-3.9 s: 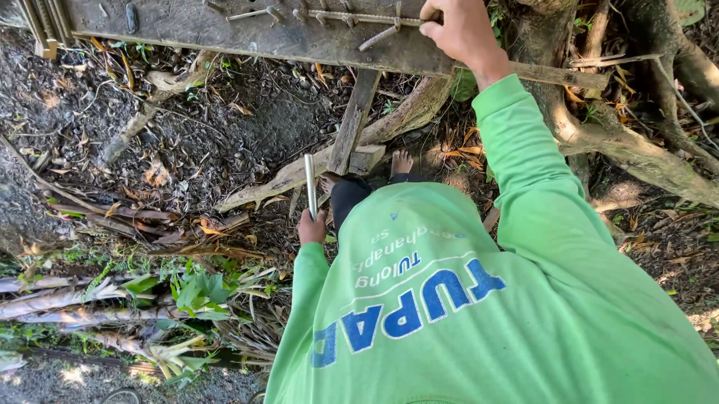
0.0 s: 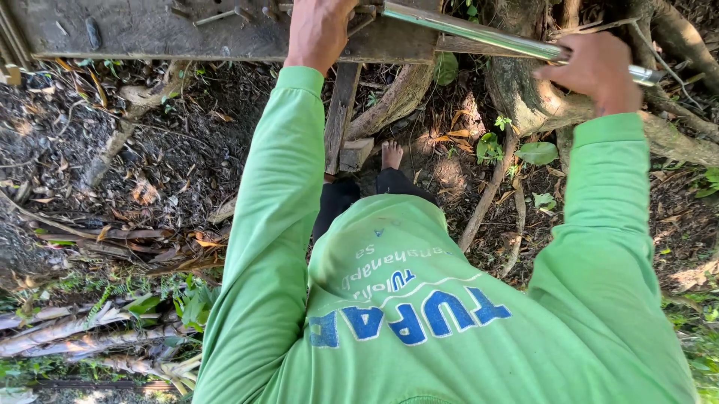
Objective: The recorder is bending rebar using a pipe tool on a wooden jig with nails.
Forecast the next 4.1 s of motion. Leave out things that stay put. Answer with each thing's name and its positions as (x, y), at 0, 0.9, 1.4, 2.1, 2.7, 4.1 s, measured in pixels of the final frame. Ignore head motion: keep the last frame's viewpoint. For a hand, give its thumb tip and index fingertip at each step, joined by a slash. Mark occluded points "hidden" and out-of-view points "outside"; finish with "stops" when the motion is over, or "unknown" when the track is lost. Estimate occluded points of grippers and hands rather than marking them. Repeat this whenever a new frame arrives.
shiny metal pipe: (517, 45) (511, 67) (507, 78) (417, 154) (400, 131) (395, 123)
short rebar piece: (364, 9) hidden hidden outside (318, 2) (315, 14)
left hand: (343, 4)/outside outside unknown

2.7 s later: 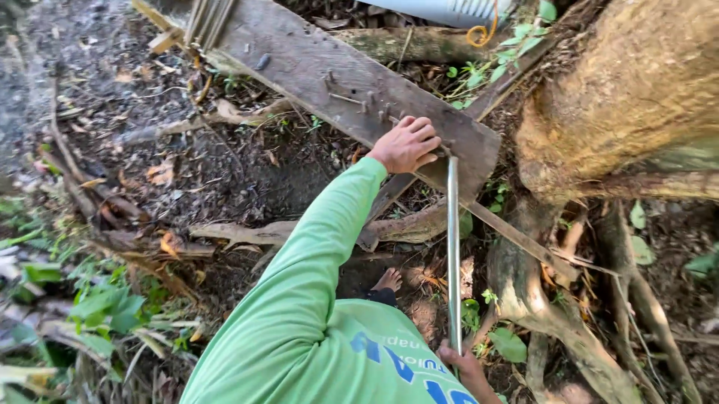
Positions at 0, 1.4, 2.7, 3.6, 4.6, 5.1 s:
left hand: (434, 159)/(436, 142) (425, 162)/(421, 147) (444, 159)/(445, 139) (477, 288)/(477, 292) (487, 295)/(480, 294) (489, 297)/(481, 304)
right hand: (445, 350)/(446, 355) (443, 319)/(448, 334) (450, 333)/(449, 353) (459, 341)/(461, 353) (466, 340)/(464, 347) (458, 351)/(452, 355)

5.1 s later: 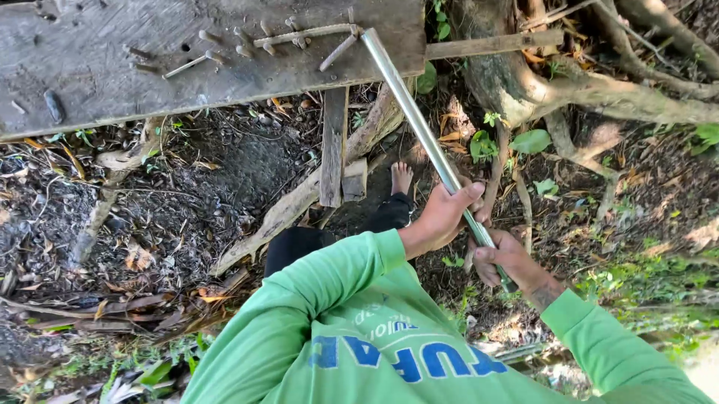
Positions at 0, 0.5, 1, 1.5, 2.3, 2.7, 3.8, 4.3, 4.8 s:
shiny metal pipe: (436, 157) (440, 156) (444, 147) (455, 136) (409, 141) (385, 138) (311, 139) (306, 146) (307, 159)
left hand: (480, 182)/(475, 191) (488, 183)/(481, 192) (493, 175)/(488, 182) (498, 173)/(494, 175) (422, 201)/(412, 204) (392, 212)/(391, 207) (293, 257)/(303, 253) (286, 263)/(299, 264) (266, 284)/(284, 279)
right hand: (482, 248)/(478, 248) (487, 244)/(486, 243) (491, 238)/(491, 235) (498, 234)/(500, 234) (377, 250)/(378, 265) (366, 236)/(360, 246) (301, 224)/(303, 224) (298, 228)/(302, 224) (294, 238)/(300, 237)

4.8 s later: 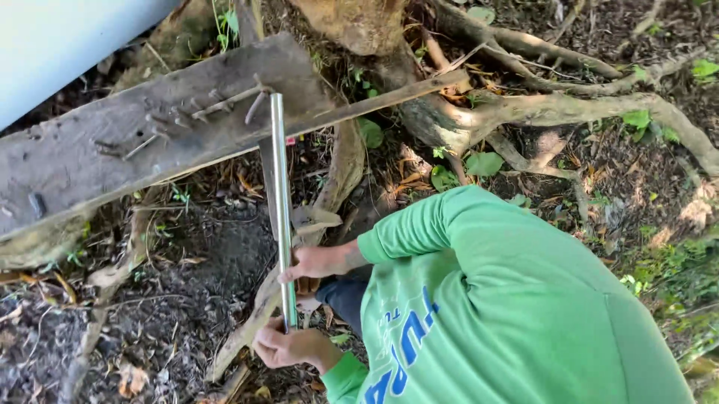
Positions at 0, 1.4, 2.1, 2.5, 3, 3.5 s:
shiny metal pipe: (283, 211) (314, 202) (254, 233) (225, 295) (245, 388) (178, 374)
short rebar piece: (233, 101) (233, 101) (233, 101) (233, 101) (213, 111) (193, 122)
left hand: (259, 325)/(275, 319) (273, 325)/(275, 326) (269, 356)/(244, 331) outside/(169, 381) outside outside
right hand: (282, 282)/(289, 284) (287, 318)/(284, 314) (221, 251)/(238, 231) (274, 183)/(256, 167) (238, 106)/(236, 82) (236, 128)/(227, 117)

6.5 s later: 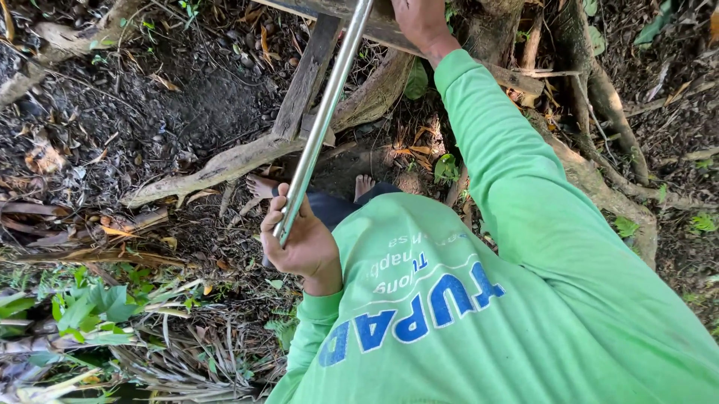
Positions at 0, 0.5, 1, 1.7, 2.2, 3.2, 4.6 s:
shiny metal pipe: (325, 112) (320, 113) (313, 118) (323, 138) (349, 140) (360, 141) (331, 206)
left hand: (265, 232)/(279, 217) (251, 231)/(264, 216) (230, 227)/(245, 212) (218, 227)/(240, 234) (237, 222)/(258, 226) (188, 231)/(210, 241) (357, 244)/(349, 242)

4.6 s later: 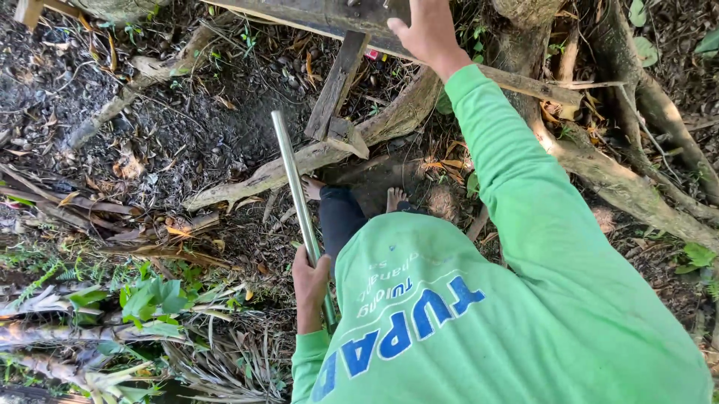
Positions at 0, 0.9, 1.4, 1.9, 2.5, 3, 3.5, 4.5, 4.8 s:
shiny metal pipe: (303, 219) (304, 215) (303, 209) (294, 210) (296, 220) (307, 217) (307, 202) (301, 186) (337, 170)
short rebar piece: hidden hidden hidden hidden outside outside (452, 15) (353, 30) (347, 31)
left hand: (327, 257)/(319, 253) (328, 252)/(322, 251) (329, 249)/(322, 243) (322, 247)/(317, 244) (317, 249)/(311, 246) (324, 247)/(319, 241) (318, 228)/(316, 225) (331, 229)/(318, 219) (355, 233)/(342, 223)

